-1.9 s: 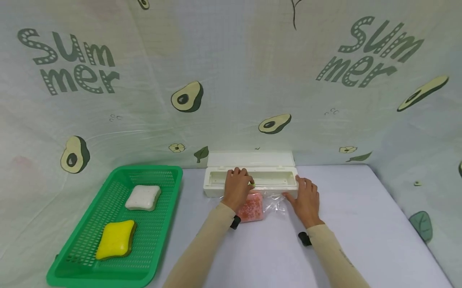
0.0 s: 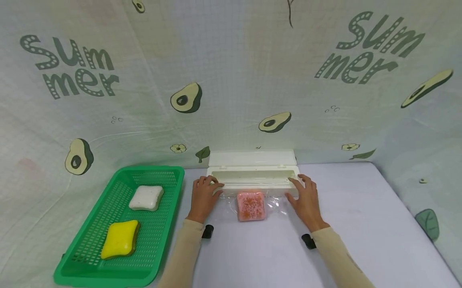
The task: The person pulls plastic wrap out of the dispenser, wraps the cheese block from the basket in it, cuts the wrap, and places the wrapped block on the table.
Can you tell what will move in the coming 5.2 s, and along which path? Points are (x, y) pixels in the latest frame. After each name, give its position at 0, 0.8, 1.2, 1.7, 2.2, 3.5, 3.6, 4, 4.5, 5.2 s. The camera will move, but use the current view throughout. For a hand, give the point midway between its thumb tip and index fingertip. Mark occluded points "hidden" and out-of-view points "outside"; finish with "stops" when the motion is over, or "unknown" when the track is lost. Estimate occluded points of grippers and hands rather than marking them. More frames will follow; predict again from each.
pink cheese block: (251, 206) (251, 206) (251, 206) (251, 206) (251, 206) (256, 216) (258, 216) (259, 217) (259, 216) (261, 221)
crinkled clear plastic wrap piece: (253, 204) (253, 204) (253, 204) (252, 204) (253, 204) (259, 219) (260, 220) (262, 223) (261, 220) (262, 218)
left hand: (224, 190) (224, 191) (222, 192) (219, 196) (220, 198) (237, 203) (238, 205) (252, 227) (263, 237) (259, 230)
right hand: (291, 189) (288, 197) (288, 197) (288, 198) (287, 202) (288, 239) (287, 246) (287, 238) (274, 238) (272, 228)

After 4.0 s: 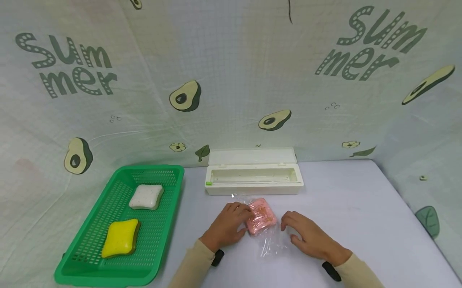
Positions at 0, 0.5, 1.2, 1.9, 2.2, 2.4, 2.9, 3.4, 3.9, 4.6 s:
pink cheese block: (259, 216) (258, 215) (261, 220) (260, 219) (260, 220) (259, 220) (258, 224) stops
left hand: (252, 226) (263, 235) (259, 228) (259, 223) (261, 231) (259, 233) (256, 237) (259, 235) (248, 212) (249, 208)
right hand: (288, 236) (275, 236) (273, 226) (266, 232) (267, 231) (266, 229) (264, 237) (262, 232) (266, 205) (265, 210)

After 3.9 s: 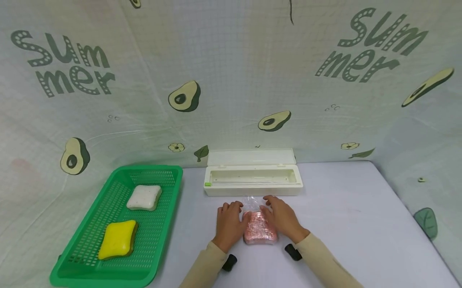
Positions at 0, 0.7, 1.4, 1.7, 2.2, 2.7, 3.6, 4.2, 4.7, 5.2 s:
crinkled clear plastic wrap piece: (258, 222) (259, 223) (259, 228) (260, 230) (261, 233) (262, 235) (262, 234) (261, 230) (264, 229) (266, 229)
left hand: (247, 213) (247, 209) (253, 217) (255, 222) (260, 237) (259, 240) (258, 244) (258, 235) (257, 229) (259, 231)
right hand: (265, 207) (264, 212) (262, 216) (264, 222) (265, 238) (265, 241) (268, 247) (267, 231) (267, 222) (265, 221)

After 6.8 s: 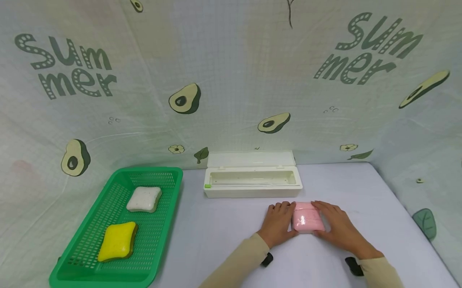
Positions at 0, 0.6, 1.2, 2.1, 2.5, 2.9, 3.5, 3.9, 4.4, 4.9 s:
pink cheese block: (308, 218) (319, 216) (327, 216) (331, 218) stops
crinkled clear plastic wrap piece: (308, 218) (319, 216) (327, 216) (331, 218) stops
left hand: (300, 221) (312, 218) (312, 218) (231, 186) (225, 187) (226, 187) (224, 187) (223, 185) (221, 183) (219, 183)
right hand: (316, 220) (329, 220) (338, 219) (289, 192) (280, 188) (282, 187) (284, 186) (287, 185) stops

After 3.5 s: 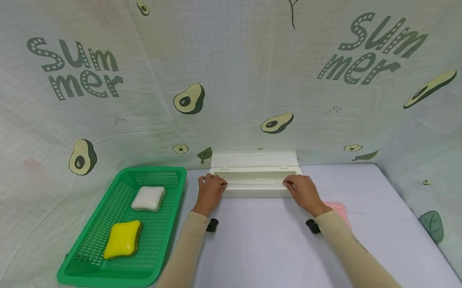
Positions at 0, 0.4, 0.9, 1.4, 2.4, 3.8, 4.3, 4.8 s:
left hand: (227, 187) (226, 185) (224, 183) (222, 183) (220, 183) (218, 171) (219, 177) (217, 181)
right hand: (288, 186) (290, 185) (291, 184) (292, 184) (297, 184) (305, 175) (303, 178) (304, 181)

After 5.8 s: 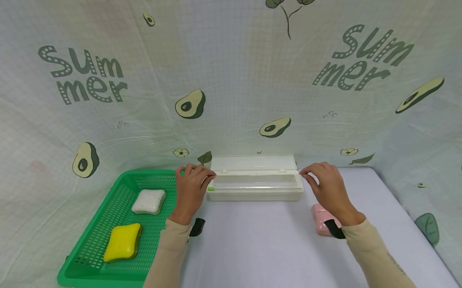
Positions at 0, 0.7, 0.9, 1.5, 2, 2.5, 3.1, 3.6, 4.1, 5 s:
smooth clear plastic wrap sheet: (257, 180) (257, 178) (258, 177) (258, 175) (259, 173) (259, 171) (260, 169) stops
left hand: (214, 177) (212, 172) (212, 171) (210, 165) (208, 163) (207, 159) (206, 154) (205, 152) stops
right hand: (307, 176) (311, 172) (312, 170) (316, 167) (319, 162) (322, 157) (325, 152) (326, 149) (327, 148) (329, 145)

